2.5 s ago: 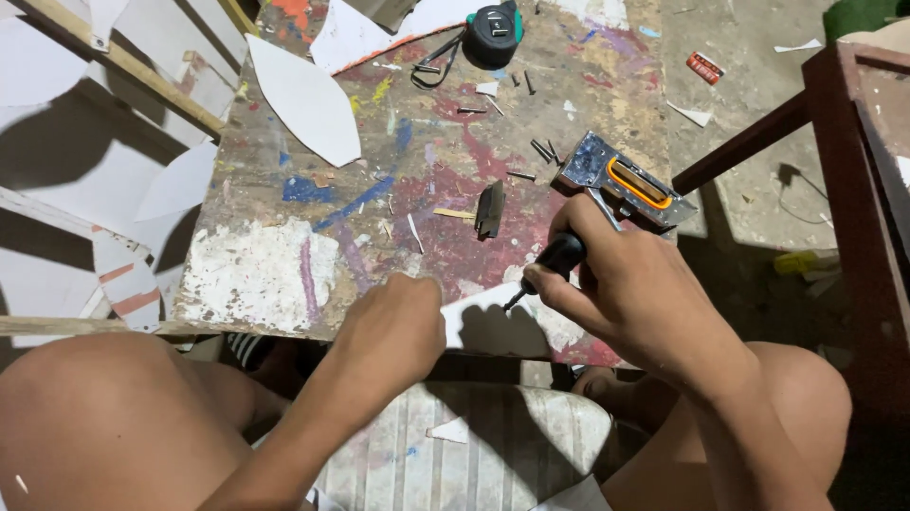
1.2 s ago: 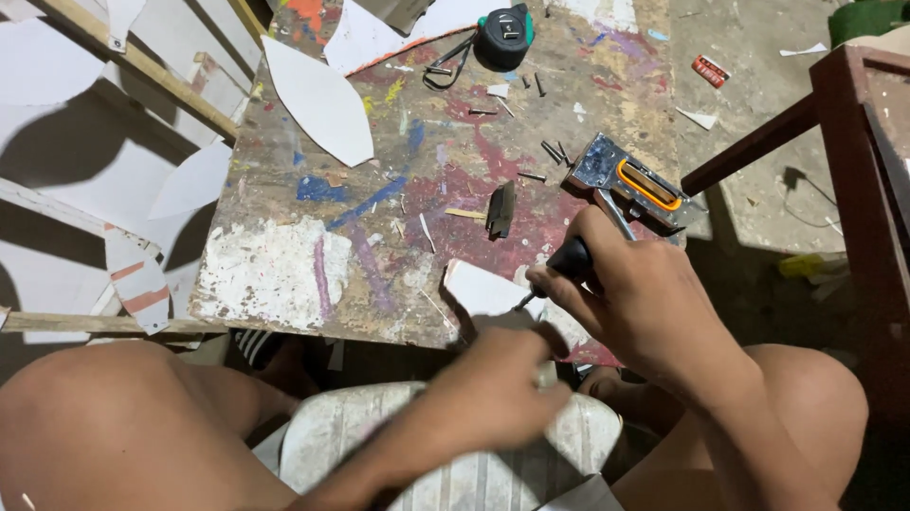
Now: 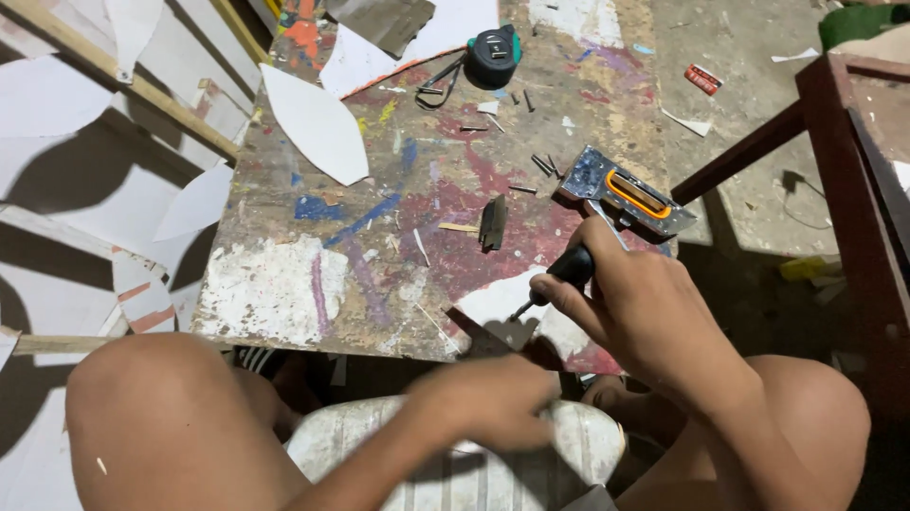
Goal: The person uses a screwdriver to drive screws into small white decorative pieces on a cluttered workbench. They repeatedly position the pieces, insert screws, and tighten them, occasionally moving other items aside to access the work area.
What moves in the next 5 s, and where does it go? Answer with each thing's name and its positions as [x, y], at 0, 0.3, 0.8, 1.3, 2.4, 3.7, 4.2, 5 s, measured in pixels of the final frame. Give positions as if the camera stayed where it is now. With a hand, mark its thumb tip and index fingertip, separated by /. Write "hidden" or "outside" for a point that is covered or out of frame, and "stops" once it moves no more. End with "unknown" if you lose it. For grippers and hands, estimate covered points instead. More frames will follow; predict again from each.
black-handled screwdriver: [557, 278] [558, 288] [560, 284] [576, 291] [600, 300] [602, 285] [598, 298] [615, 300]
white cutout piece with wooden strip: [498, 309] [504, 304] [500, 304] [486, 314] [506, 232] [484, 266] [472, 287] [486, 257]
long metal screw: hidden hidden hidden [486, 311] [512, 225] [469, 222] [455, 250] [478, 248]
left hand: [541, 424]/[536, 404] [464, 300]/[448, 307] [474, 281]/[495, 272] [457, 288]/[453, 309] [480, 228]/[480, 225] [461, 231]/[465, 218] [441, 221]/[440, 283] [471, 232]/[477, 240]
right hand: [541, 291]/[576, 239] [539, 312]/[570, 293] [539, 304]/[561, 253] [587, 308]/[604, 286] [621, 340]/[627, 308] [634, 326]/[636, 288] [636, 332]/[634, 297] [659, 333]/[654, 301]

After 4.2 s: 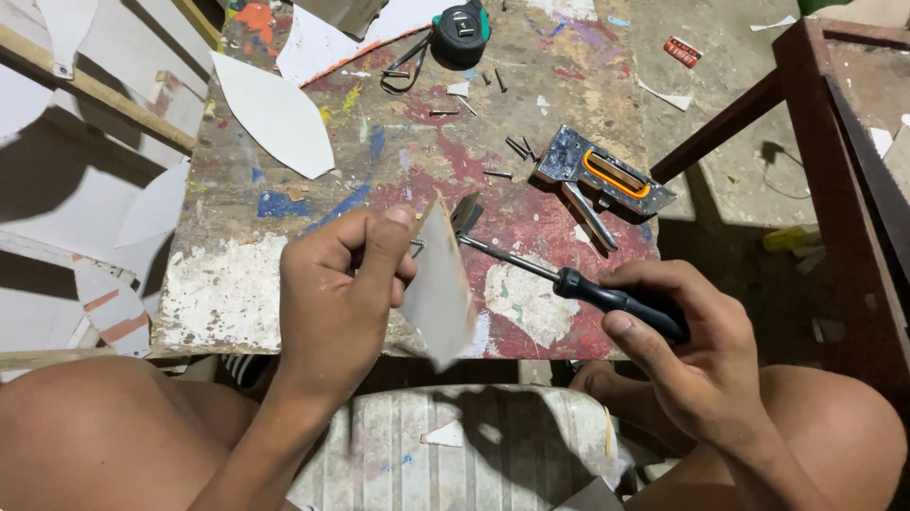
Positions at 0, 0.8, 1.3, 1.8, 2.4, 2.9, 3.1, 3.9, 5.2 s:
black-handled screwdriver: [574, 285] [592, 287] [584, 289] [554, 323] [555, 336] [555, 360] [552, 347] [560, 334] [543, 344]
white cutout piece with wooden strip: [439, 281] [451, 249] [448, 243] [463, 232] [477, 245] [486, 259] [483, 259] [485, 266] [493, 276]
long metal screw: [419, 243] [442, 240] [458, 238] hidden hidden hidden hidden hidden hidden
left hand: [402, 212]/[406, 278] [431, 224]/[441, 232] [430, 222]/[445, 225] [445, 236]/[450, 245] [463, 252]/[469, 260] [467, 255]/[474, 269] [467, 252]/[475, 265] [470, 257]/[478, 272] [484, 267]/[483, 278]
right hand: [614, 319]/[612, 282] [637, 318]/[632, 285] [631, 321]/[622, 289] [575, 332]/[569, 367] [565, 343]/[555, 371] [559, 334]/[548, 386] [551, 337]/[559, 377] [556, 348]/[549, 322] [527, 346]/[535, 345]

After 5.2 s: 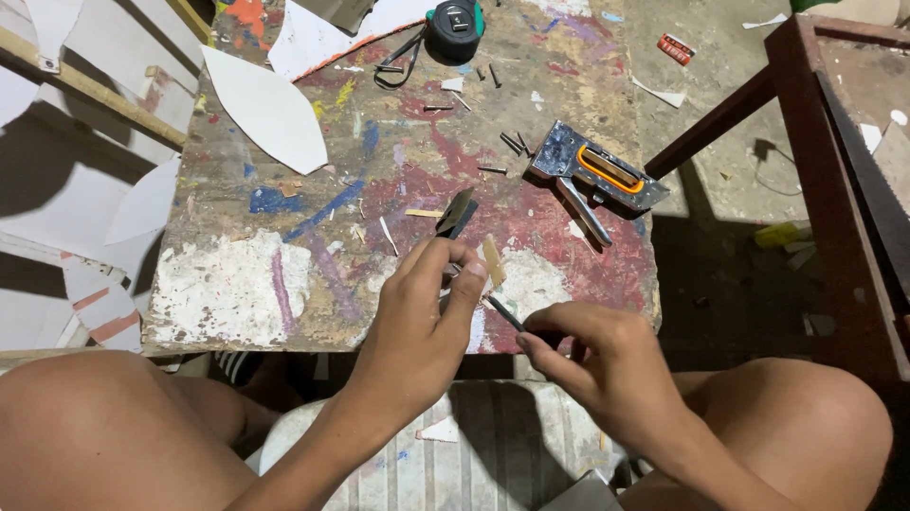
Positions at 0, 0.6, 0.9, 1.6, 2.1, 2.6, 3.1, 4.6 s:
black-handled screwdriver: [537, 341] [552, 378] [552, 379] [568, 335] [571, 368] [568, 390] [562, 377] [568, 374]
white cutout piece with wooden strip: [486, 273] [503, 287] [508, 286] [522, 303] [500, 311] [513, 304] [516, 311] [499, 307]
long metal screw: hidden hidden [479, 284] [494, 290] [504, 294] [511, 288] [515, 297] [499, 297]
left hand: [477, 264]/[477, 275] [494, 277]/[494, 291] [502, 286]/[497, 288] [513, 297]/[515, 312] [488, 273]/[509, 285] [497, 281]/[518, 291] [504, 290]/[522, 298] [541, 337]/[503, 287]
right hand: [522, 342]/[530, 342] [519, 328]/[505, 359] [517, 334]/[511, 356] [540, 323]/[566, 332] [559, 310]/[532, 335] [535, 328]/[520, 356] [552, 331]/[516, 376] [545, 325]/[517, 373]

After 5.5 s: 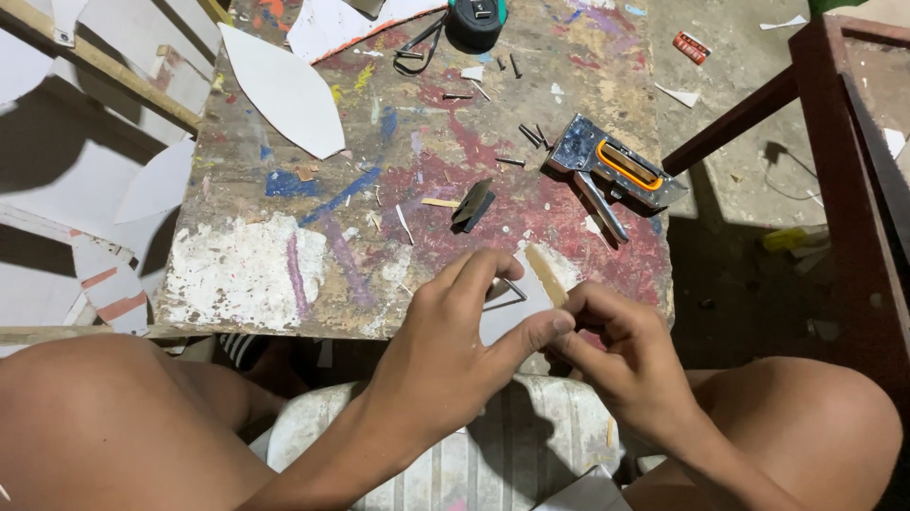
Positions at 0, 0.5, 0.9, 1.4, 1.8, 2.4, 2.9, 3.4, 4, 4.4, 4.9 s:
white cutout piece with wooden strip: [519, 298] [516, 300] [517, 298] [515, 298] [527, 291] [522, 282] [426, 241] [432, 236] [446, 237] [441, 236] [438, 244]
long metal screw: [513, 288] [509, 292] [510, 292] [507, 288] [516, 286] [515, 285] [417, 226] [421, 224] [434, 227] [426, 229] [428, 233]
left hand: [562, 320]/[516, 290] [557, 320]/[513, 296] [556, 326]/[515, 294] [555, 312]/[510, 296] [562, 328]/[519, 278] [562, 330]/[514, 273] [472, 241]/[433, 237] [464, 234]/[440, 232] [482, 243]/[453, 235] [475, 246]/[448, 238] [476, 252]/[447, 245]
right hand: [555, 328]/[566, 343] [548, 321]/[558, 348] [545, 320]/[551, 338] [547, 320]/[551, 318] [549, 319]/[540, 287] [550, 340]/[530, 329] [556, 316]/[578, 293] [553, 330]/[559, 296] [560, 319]/[565, 287] stops

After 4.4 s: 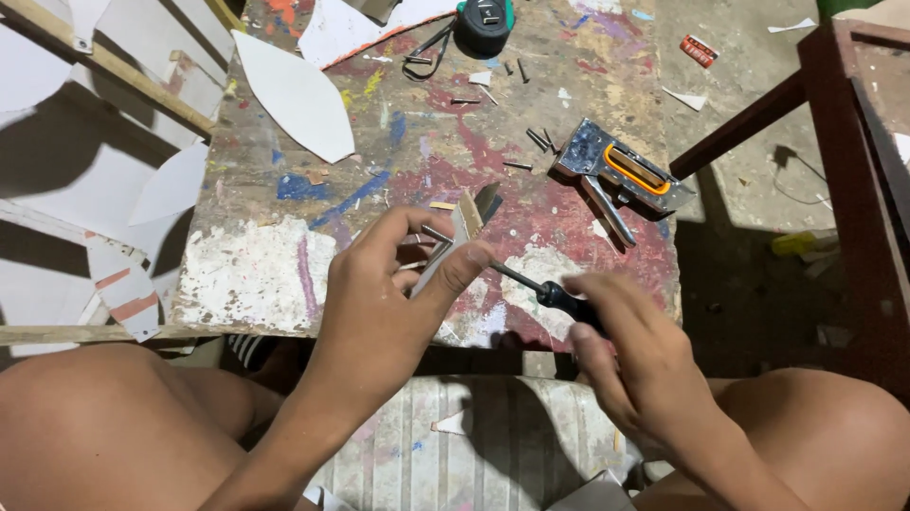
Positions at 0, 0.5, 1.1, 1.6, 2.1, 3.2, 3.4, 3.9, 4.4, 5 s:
black-handled screwdriver: [553, 295] [558, 303] [562, 298] [560, 301] [556, 315] [544, 313] [545, 331] [551, 331] [543, 318] [543, 330]
white cutout piece with wooden strip: [451, 241] [448, 249] [457, 230] [464, 234] [452, 242] [427, 263] [437, 262] [444, 266] stops
left hand: [485, 251]/[458, 243] [486, 257]/[456, 249] [462, 239]/[433, 217] [473, 258]/[430, 218] [492, 287]/[433, 228] [452, 287]/[419, 221] [457, 287]/[429, 222] [461, 291]/[439, 230] [436, 294]/[435, 222] [441, 307]/[436, 230]
right hand: [573, 327]/[571, 284] [560, 319]/[573, 287] [562, 317]/[580, 295] [563, 318]/[585, 290] [570, 314]/[554, 339] [554, 318]/[540, 321] [553, 309]/[521, 351] [556, 309]/[534, 351] [552, 317]/[525, 337] [548, 314]/[518, 339]

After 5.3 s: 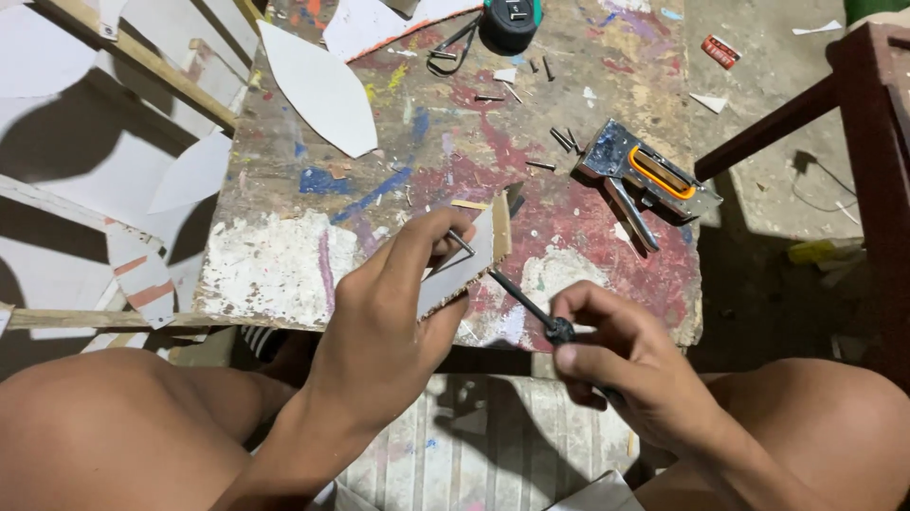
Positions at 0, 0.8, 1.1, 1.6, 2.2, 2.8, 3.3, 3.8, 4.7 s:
black-handled screwdriver: [560, 332] [570, 323] [551, 329] [565, 329] [562, 328] [547, 345] [495, 265] [495, 265] [539, 292]
white cutout piece with wooden strip: [471, 255] [476, 261] [474, 254] [498, 260] [488, 269] [456, 296] [465, 298] [468, 304] [502, 296]
long metal screw: [461, 243] [464, 253] [463, 246] [487, 253] [479, 252] [462, 308] [472, 303] hidden hidden
left hand: [460, 302]/[463, 234] [474, 307]/[468, 227] [470, 299]/[462, 224] [463, 305]/[488, 229] [492, 288]/[498, 245] [469, 335]/[457, 276] [457, 296]/[465, 278] [484, 307]/[487, 284] [489, 310]/[508, 295]
right hand: [560, 352]/[555, 330] [559, 333]/[579, 307] [548, 349]/[562, 321] [558, 338]/[539, 327] [532, 344]/[540, 314] [561, 327]/[536, 331] [508, 365]/[495, 325] [497, 348]/[489, 325] [530, 299]/[508, 326]

